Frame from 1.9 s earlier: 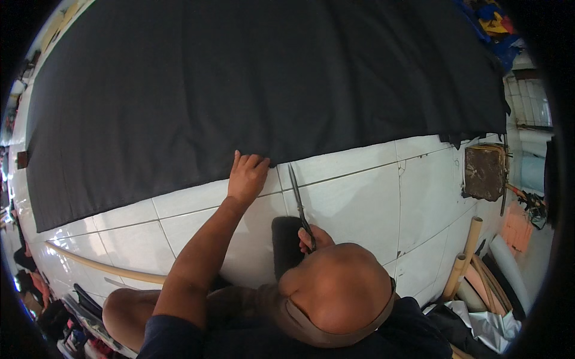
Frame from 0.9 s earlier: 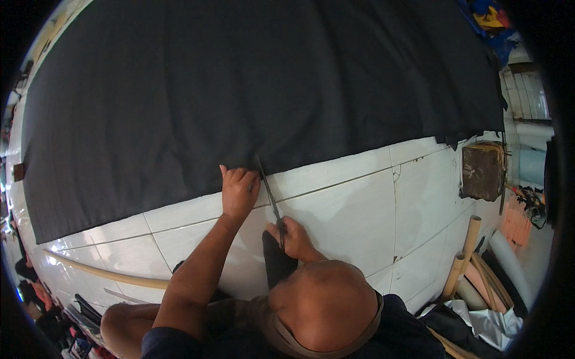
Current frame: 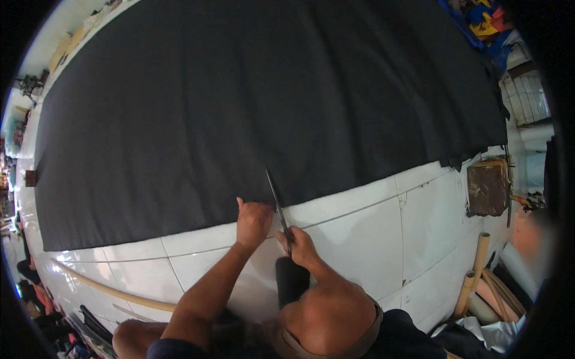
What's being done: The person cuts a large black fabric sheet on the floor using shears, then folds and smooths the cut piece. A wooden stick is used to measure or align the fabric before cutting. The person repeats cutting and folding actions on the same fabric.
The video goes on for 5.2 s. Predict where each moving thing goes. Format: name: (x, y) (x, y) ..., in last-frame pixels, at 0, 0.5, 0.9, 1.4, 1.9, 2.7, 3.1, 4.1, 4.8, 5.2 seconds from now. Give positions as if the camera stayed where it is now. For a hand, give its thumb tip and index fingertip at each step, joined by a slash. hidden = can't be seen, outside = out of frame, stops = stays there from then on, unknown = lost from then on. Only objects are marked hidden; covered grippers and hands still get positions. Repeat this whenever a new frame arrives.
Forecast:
large metal shears: (280, 214) (277, 196) (268, 176) (266, 163) (266, 156) (253, 112) (246, 88) (242, 49) (240, 58) (234, 27)
left hand: (269, 215)/(271, 211) (267, 219)/(269, 207) (268, 231)/(264, 209) (272, 234)/(267, 208) (282, 236)/(276, 203) (281, 240)/(283, 211) (282, 243)/(285, 213) (255, 120)/(237, 101) (249, 102)/(227, 86) (252, 112)/(229, 97)
right hand: (276, 235)/(286, 242) (271, 216)/(281, 225) (261, 193)/(272, 208) (261, 179)/(270, 197) (262, 167)/(271, 186) (247, 123)/(257, 143) (239, 96)/(248, 116) (233, 57)/(239, 69) (232, 66)/(238, 80) (227, 33)/(235, 47)

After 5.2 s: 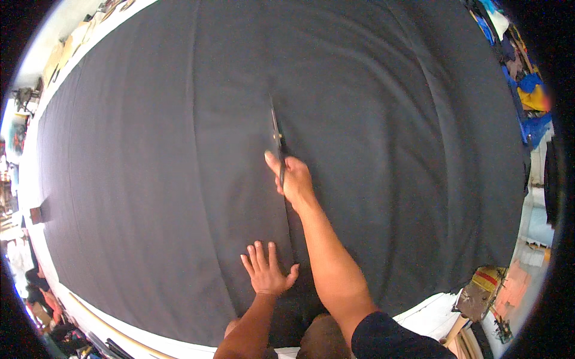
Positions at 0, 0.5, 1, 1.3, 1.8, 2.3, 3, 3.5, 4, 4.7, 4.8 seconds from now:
large metal shears: (278, 139) (269, 75) (264, 72) (268, 75) (257, 17) outside outside outside (294, 17) (364, 192) (361, 179)
left hand: (295, 266)/(270, 244) (296, 268)/(271, 248) (245, 103)/(222, 86) (250, 91)/(225, 75) (251, 99)/(227, 83) (252, 105)/(229, 88) (253, 111)/(228, 95) (254, 116)/(230, 100) (250, 114)/(227, 97) (241, 99)/(219, 87) (214, 88)/(199, 76)
right hand: (268, 155)/(279, 179) (257, 85)/(268, 109) (252, 89)/(262, 109) (259, 92)/(271, 114) (252, 37)/(261, 54) (248, 13)/(255, 30) outside/(248, 9) outside (281, 50)/(289, 53) (345, 211)/(373, 206) (339, 195)/(369, 190)

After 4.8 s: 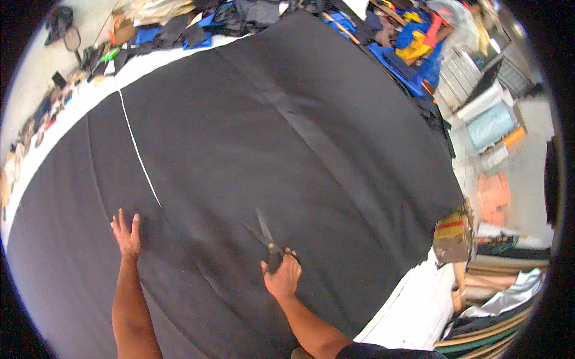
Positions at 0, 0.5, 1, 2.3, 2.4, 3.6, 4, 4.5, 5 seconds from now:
large metal shears: (271, 246) (346, 319) (369, 355) outside outside hidden hidden hidden hidden
large black fabric sheet: (296, 171) (296, 171) (296, 171) (403, 168) (413, 158) (440, 75) (423, 39) (379, 37) (338, 31)
left hand: (138, 217)/(124, 208) outside outside unknown
right hand: (265, 262)/(286, 247) (330, 328)/(338, 322) outside/(354, 355) (426, 288)/(411, 293) (432, 284)/(417, 290) (534, 251)/(527, 229) (529, 189)/(511, 174) (436, 112)/(421, 120) (427, 84)/(422, 120)

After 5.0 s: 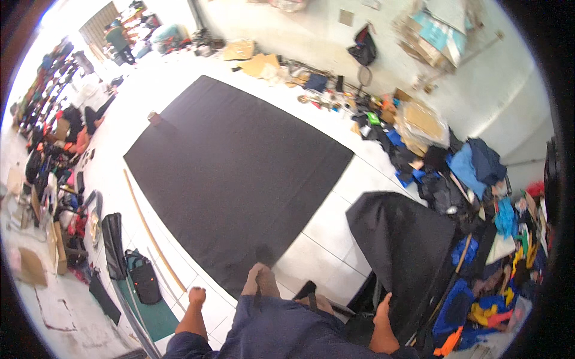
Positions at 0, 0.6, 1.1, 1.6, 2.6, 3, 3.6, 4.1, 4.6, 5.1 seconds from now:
large black fabric sheet: (404, 251) (379, 235) (346, 211) (275, 151) hidden hidden hidden (191, 113) (171, 89) (156, 89)
left hand: (207, 290)/(205, 290) (159, 237)/(157, 236) (140, 225)/(141, 229) (121, 184)/(125, 186) (134, 164)/(134, 172) (117, 109)/(117, 112) (127, 115)/(127, 120) (130, 97)/(130, 100) (141, 85)/(142, 86) (153, 68)/(154, 69)
right hand: (391, 293)/(385, 303) (366, 241)/(360, 258) (320, 205)/(328, 224) (240, 134)/(252, 146) (187, 81)/(197, 82) (175, 83)/(183, 84) (175, 85)/(182, 88) (175, 98)/(178, 104) (147, 85)/(147, 92) (137, 87)/(136, 91)

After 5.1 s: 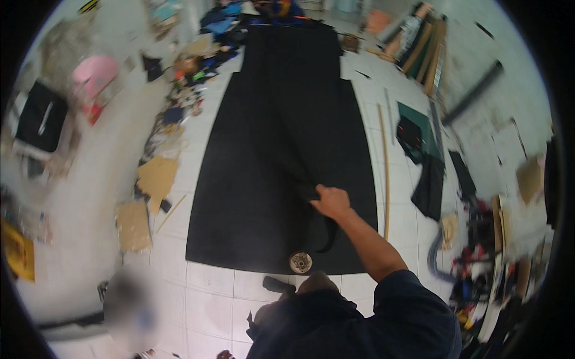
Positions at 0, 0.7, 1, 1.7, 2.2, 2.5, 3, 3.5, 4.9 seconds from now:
large black fabric sheet: (292, 112) (325, 158) (325, 158) (325, 158) (320, 202) (321, 198) (321, 184) (324, 205) (314, 214)
left hand: (222, 350)/(223, 348) (253, 318)/(251, 315) (257, 337)/(257, 335) (252, 242)/(251, 238) (304, 238)/(299, 226) (306, 232)/(303, 219) (261, 206)/(260, 199) (243, 233)/(246, 226) (207, 232)/(202, 225)
right hand: (311, 203)/(319, 193) (323, 321)/(323, 314) (305, 347)/(305, 345) (321, 261)/(325, 244) (330, 233)/(332, 227) (339, 230)/(342, 227) (346, 230)/(350, 228) (345, 247)/(347, 244) (356, 258)/(363, 254)

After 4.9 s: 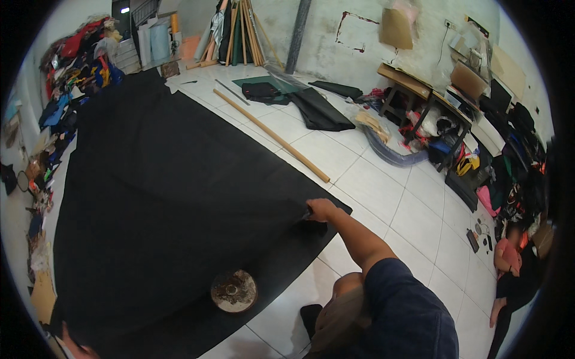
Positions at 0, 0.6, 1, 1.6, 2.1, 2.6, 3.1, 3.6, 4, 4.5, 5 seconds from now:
large black fabric sheet: (166, 188) (157, 206) (143, 211) (127, 223) (108, 236) (140, 221) (131, 203) (129, 135) (148, 210) (142, 207) (127, 211)
left hand: (76, 335)/(65, 326) outside outside outside unknown
right hand: (303, 219)/(306, 207) (295, 238)/(295, 229) (305, 194)/(303, 190) (327, 158)/(330, 158) (319, 194)/(316, 185) (336, 212)/(333, 201) (296, 158)/(299, 153) (323, 55)/(327, 46) (335, 190)/(329, 184) (330, 222)/(327, 216) (322, 226)/(322, 224)

